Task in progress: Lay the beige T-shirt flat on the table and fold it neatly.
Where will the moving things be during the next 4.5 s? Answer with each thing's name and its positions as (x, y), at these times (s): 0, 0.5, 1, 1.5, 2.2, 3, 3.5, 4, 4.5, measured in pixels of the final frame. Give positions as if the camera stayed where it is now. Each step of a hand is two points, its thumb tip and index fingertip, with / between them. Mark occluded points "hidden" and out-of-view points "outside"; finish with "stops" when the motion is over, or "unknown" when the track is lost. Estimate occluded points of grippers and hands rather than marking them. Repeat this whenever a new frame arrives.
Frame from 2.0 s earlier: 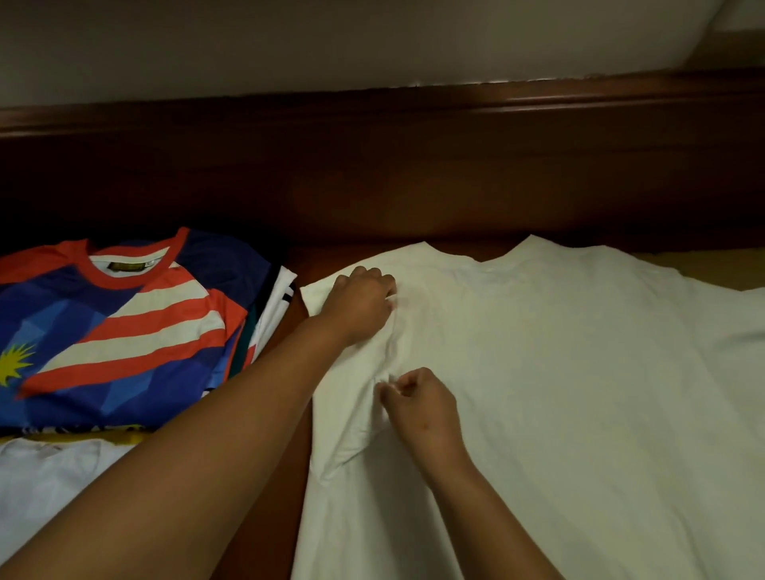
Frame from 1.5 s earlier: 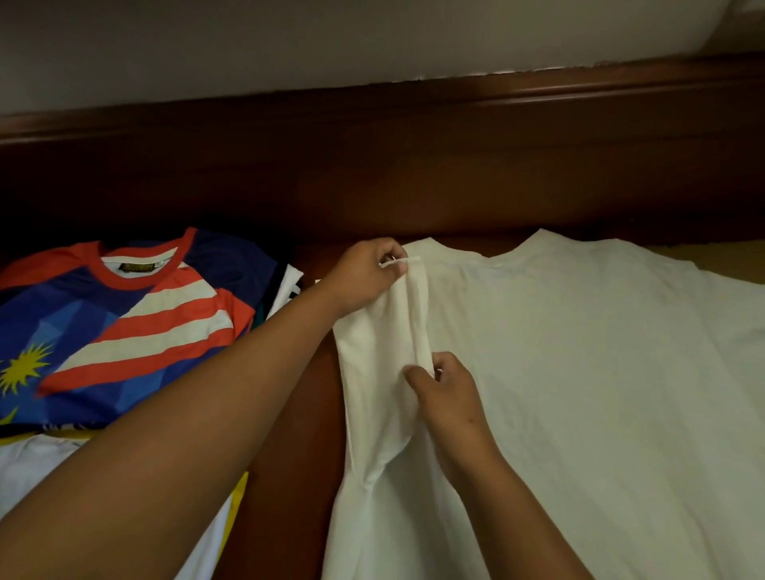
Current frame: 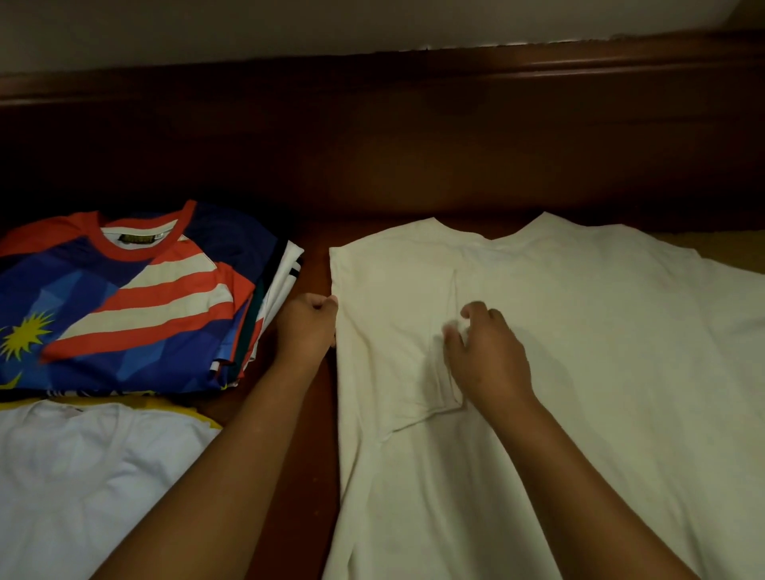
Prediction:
beige T-shirt: (544, 401) (545, 380) (559, 393) (553, 521) outside (593, 578) outside outside (578, 521)
left hand: (332, 295)/(335, 302) (349, 296)/(340, 307) (380, 369)/(358, 373) outside/(331, 576) outside outside/(424, 542) (421, 576)/(423, 565) (374, 575)/(390, 534) (363, 411)/(356, 371)
right hand: (449, 320)/(465, 311) (464, 284)/(473, 277) (433, 329)/(447, 289) (396, 470)/(406, 487) (390, 555)/(376, 526) outside outside outside (473, 359)/(482, 344)

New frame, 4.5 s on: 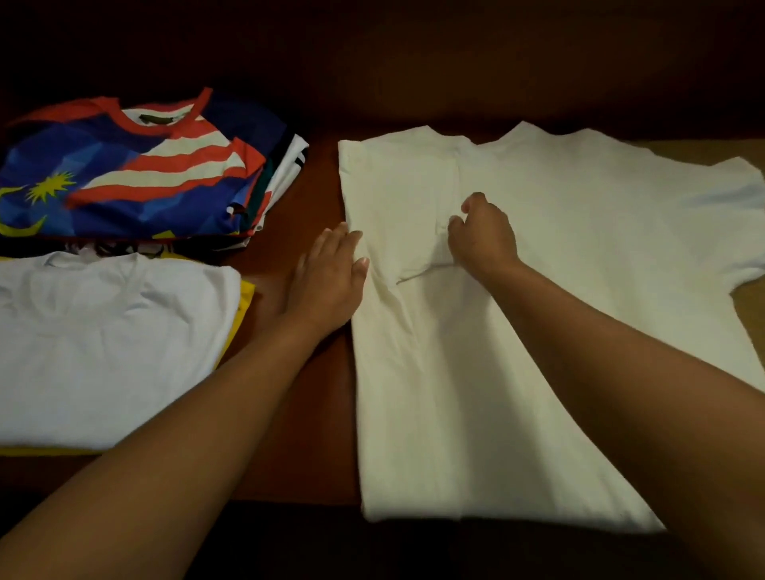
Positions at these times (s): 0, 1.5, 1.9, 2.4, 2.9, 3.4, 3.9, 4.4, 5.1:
beige T-shirt: (544, 341) (528, 314) (494, 331) (482, 338) (473, 332) (493, 306) (537, 307) (504, 291) (433, 315)
left hand: (361, 255)/(356, 228) (407, 334)/(386, 289) (351, 374)/(329, 325) (374, 331)/(361, 289) (432, 196)/(421, 171) (597, 161)/(598, 136) (711, 172)/(714, 177) (654, 93)/(651, 109) (455, 170)/(441, 174)
right hand: (458, 215)/(466, 210) (546, 341)/(569, 303) (493, 373)/(519, 327) (534, 347)/(557, 312) (551, 207)/(561, 179) (711, 222)/(738, 216) (739, 259)/(738, 262) (688, 198)/(700, 196) (534, 313)/(513, 304)

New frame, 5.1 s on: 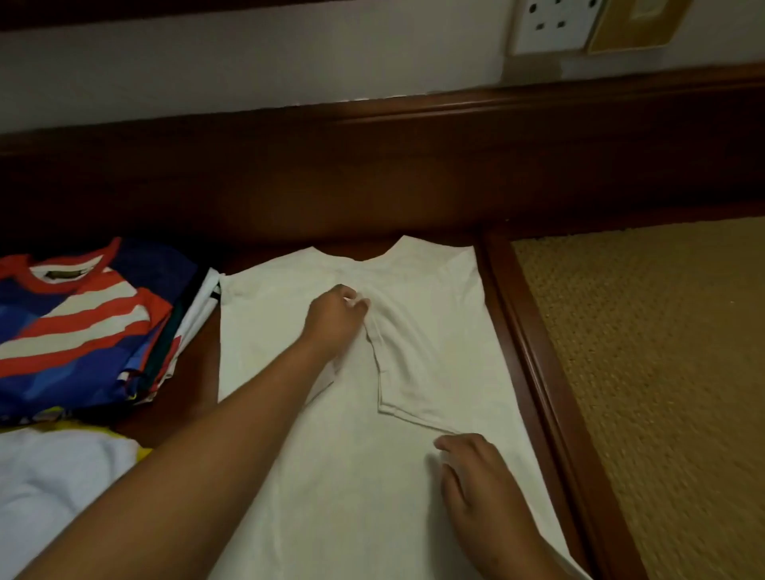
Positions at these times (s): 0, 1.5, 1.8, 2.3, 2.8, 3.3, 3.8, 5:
beige T-shirt: (365, 442) (386, 461) (366, 463) (379, 490) (374, 483) (372, 501) (376, 500) outside
left hand: (364, 297)/(355, 296) (419, 353)/(405, 320) (457, 490)/(448, 435) outside/(466, 577) (504, 540)/(513, 507) (489, 498)/(494, 483) outside outside
right hand: (441, 467)/(427, 448) (504, 424)/(491, 394) outside/(571, 576) outside outside outside outside outside

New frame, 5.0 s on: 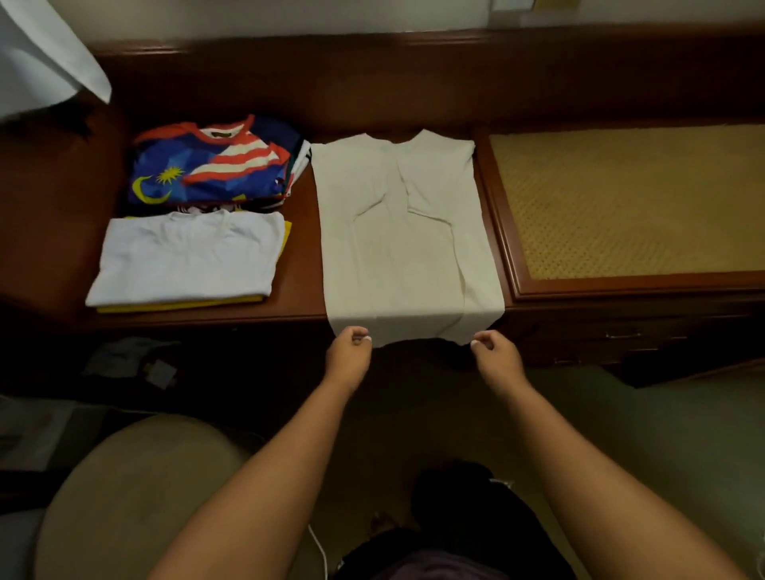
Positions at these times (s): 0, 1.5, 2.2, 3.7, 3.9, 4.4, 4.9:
beige T-shirt: (404, 245) (401, 225) (402, 226) (408, 230) (405, 229) stops
left hand: (366, 335)/(367, 332) (441, 234)/(435, 230) (408, 179)/(397, 191) (405, 175)/(403, 182) (400, 180)/(398, 179) (402, 172)/(395, 162) (402, 160)/(394, 147)
right hand: (476, 339)/(472, 337) (480, 236)/(473, 228) (418, 159)/(415, 149) (406, 138)/(405, 139) (412, 141)/(409, 139) (438, 152)/(439, 148) (449, 155)/(454, 145)

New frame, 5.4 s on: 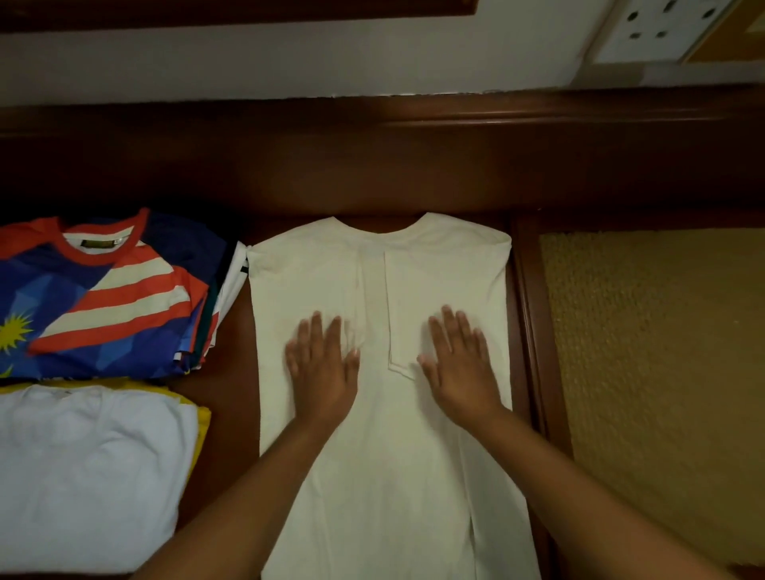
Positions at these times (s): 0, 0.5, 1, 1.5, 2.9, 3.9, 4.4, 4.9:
beige T-shirt: (388, 401) (392, 416) (381, 458) (386, 459) (380, 552) outside (375, 459) (383, 426)
left hand: (352, 349)/(336, 320) (345, 441)/(329, 399) outside/(262, 570) outside outside outside (231, 497)/(242, 495) (262, 479)/(252, 471)
right hand: (426, 354)/(438, 314) (457, 427)/(461, 392) outside/(513, 579) outside outside outside (498, 463)/(500, 464) (482, 462)/(484, 460)

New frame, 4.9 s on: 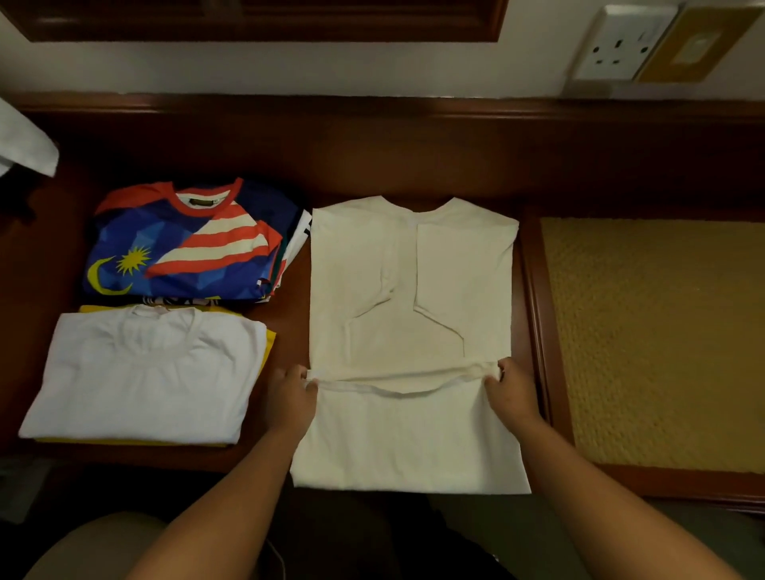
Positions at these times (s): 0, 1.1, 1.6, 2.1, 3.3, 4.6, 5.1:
beige T-shirt: (412, 347) (412, 331) (410, 326) (411, 323) (407, 346) (402, 367) (400, 362)
left hand: (315, 382)/(306, 377) (329, 339)/(321, 309) (324, 310)/(318, 307) (344, 367)/(324, 343) (309, 463)/(302, 441) (282, 445)/(279, 436) (256, 431)/(275, 412)
right hand: (491, 378)/(492, 377) (488, 342)/(476, 305) (493, 315)/(486, 307) (462, 335)/(479, 310) (515, 454)/(529, 427) (522, 465)/(527, 443) (546, 433)/(531, 427)

